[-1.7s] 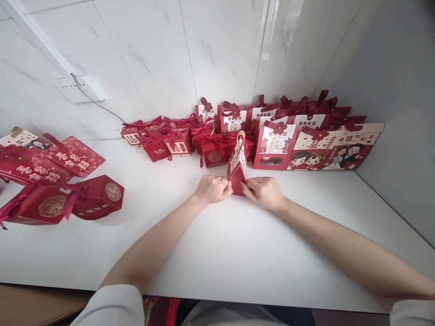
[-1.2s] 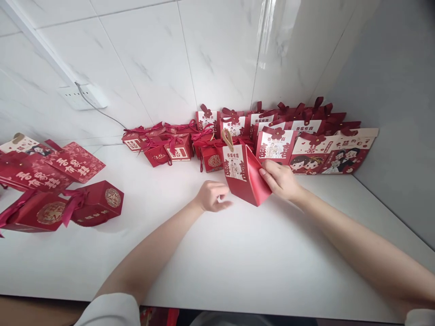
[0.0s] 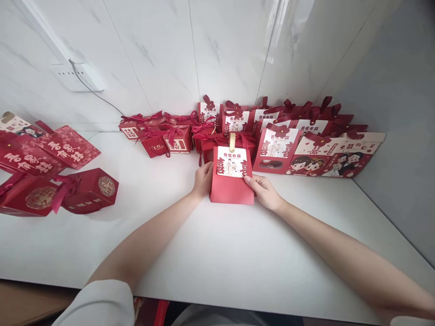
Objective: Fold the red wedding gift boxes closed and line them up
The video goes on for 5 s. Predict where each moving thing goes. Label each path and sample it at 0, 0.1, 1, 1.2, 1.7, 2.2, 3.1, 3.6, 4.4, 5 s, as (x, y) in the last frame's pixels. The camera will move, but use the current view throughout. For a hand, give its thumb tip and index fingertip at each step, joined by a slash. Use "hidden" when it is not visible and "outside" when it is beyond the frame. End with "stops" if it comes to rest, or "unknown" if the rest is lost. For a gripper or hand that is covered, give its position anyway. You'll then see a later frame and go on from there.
red gift box with gold ribbon loop: (232, 175) (232, 175) (236, 166) (235, 165) (235, 166) (235, 164) (236, 174) (237, 173) (237, 174) (239, 181)
left hand: (217, 164)/(220, 170) (213, 162)/(220, 168) (223, 168)/(227, 168) (224, 168)/(227, 166) (223, 185)/(224, 171) (224, 183)/(225, 173) (221, 181)/(221, 163) (220, 174)/(226, 166) (220, 176)/(221, 159) (229, 180)/(234, 158)
right hand: (246, 177)/(249, 189) (249, 177)/(251, 188) (244, 182)/(239, 180) (246, 180)/(247, 187) (244, 184)/(248, 190) (246, 181)/(249, 190) (252, 178)/(247, 168) (253, 176)/(247, 167) (252, 178)/(248, 169) (249, 187)/(248, 177)

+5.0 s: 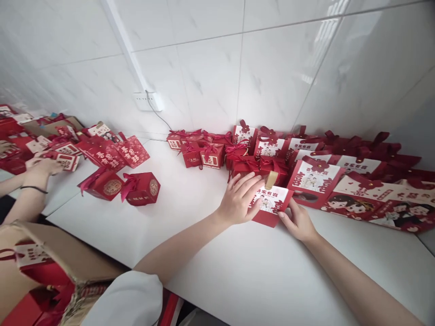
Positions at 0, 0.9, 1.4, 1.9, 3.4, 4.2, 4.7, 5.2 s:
red gift box with gold ribbon loop: (269, 203) (228, 209) (218, 207) (222, 200) (226, 193) (232, 202) (227, 195) (226, 195)
left hand: (261, 201)/(268, 181) (203, 207)/(208, 192) (205, 210)/(199, 194) (210, 199)/(214, 192) (210, 188)/(218, 185) (221, 209)/(229, 201) (210, 192)/(220, 188) (210, 193)/(219, 190)
right hand: (278, 210)/(278, 200) (256, 203)/(252, 198) (248, 195)/(248, 187) (232, 205)/(231, 193) (242, 195)/(236, 194) (236, 197)/(232, 183) (241, 185)/(252, 165) (241, 194)/(235, 188)

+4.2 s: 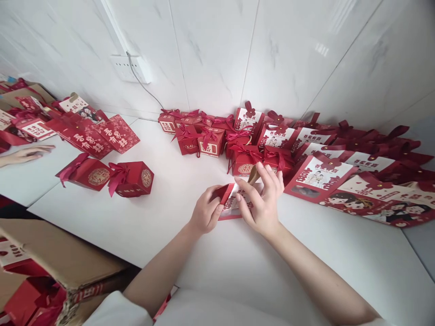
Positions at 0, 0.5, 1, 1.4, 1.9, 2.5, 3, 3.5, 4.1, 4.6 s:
red gift box with gold ribbon loop: (232, 200) (227, 192) (225, 190) (225, 189) (225, 180) (225, 180) (222, 179) (220, 178) (205, 197) (191, 221)
left hand: (220, 206)/(229, 197) (209, 188)/(219, 183) (209, 188)/(217, 184) (210, 186)/(218, 182) (210, 186)/(216, 185) (216, 209)/(219, 189) (212, 195)/(217, 186) (205, 183)/(203, 171) (189, 189)/(188, 177) (173, 222)/(174, 213)
right hand: (237, 196)/(234, 181) (243, 183)/(256, 160) (241, 190)/(234, 182) (242, 187)/(234, 184) (237, 188)/(235, 176) (241, 185)/(231, 184) (236, 197)/(238, 198) (230, 194)/(228, 192) (223, 209)/(223, 206) (227, 203)/(223, 208)

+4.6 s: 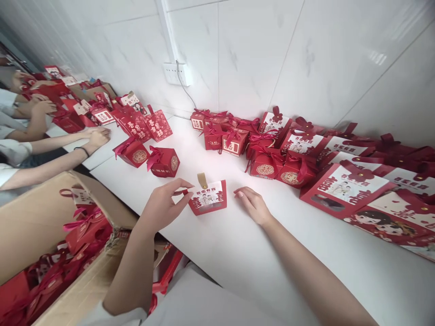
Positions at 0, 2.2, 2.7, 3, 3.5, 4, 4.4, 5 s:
red window gift box with flower clasp and red loop: (345, 190) (345, 190) (345, 190) (345, 190) (345, 190) (337, 191) (258, 192) (249, 189)
right hand: (240, 194)/(235, 199) (238, 194)/(235, 201) (338, 160)/(333, 154) unknown

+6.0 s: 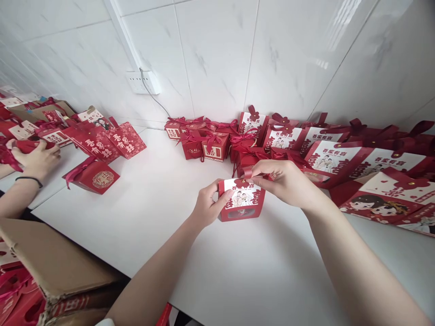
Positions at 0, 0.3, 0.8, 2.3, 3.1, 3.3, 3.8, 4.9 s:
red window gift box with flower clasp and red loop: (241, 199) (241, 199) (241, 199) (237, 199) (240, 196) (240, 196) (242, 187) (223, 176)
left hand: (232, 191)/(231, 191) (220, 186)/(232, 185) (220, 186)/(231, 186) (214, 185)/(221, 182) (223, 188)/(230, 177) (223, 188)/(230, 179) (237, 203)/(234, 185) (220, 195)/(222, 186)
right hand: (251, 178)/(246, 180) (252, 179)/(243, 184) (251, 181)/(240, 187) (239, 188)/(229, 183) (262, 178)/(250, 178) (262, 179)/(251, 181) (257, 193)/(256, 187) (235, 186)/(230, 187)

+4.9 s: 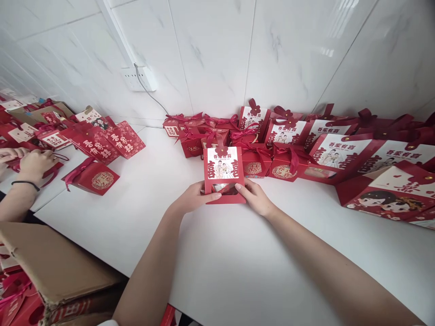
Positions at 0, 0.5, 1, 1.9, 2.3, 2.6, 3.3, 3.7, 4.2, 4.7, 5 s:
red window gift box with flower clasp and red loop: (224, 175) (224, 175) (220, 168) (218, 174) (212, 171) (216, 173) (222, 175) (223, 174) (226, 173) stops
left hand: (221, 195)/(223, 185) (208, 175)/(215, 182) (203, 172)/(197, 179) (204, 172)/(213, 176) (198, 177)/(205, 176) (205, 184)/(205, 190) (216, 199)/(220, 195) (215, 187)/(219, 190) (215, 175)/(221, 174) (216, 176)/(225, 178) (216, 176)/(228, 183)
right hand: (236, 185)/(231, 185) (236, 185)/(231, 187) (231, 194)/(231, 176) (247, 177)/(240, 184) (237, 183)/(238, 188) (246, 177)/(233, 184) (237, 184)/(230, 185) (240, 184)/(236, 189) (227, 200)/(236, 168) (230, 196)/(238, 170) (230, 194)/(238, 171)

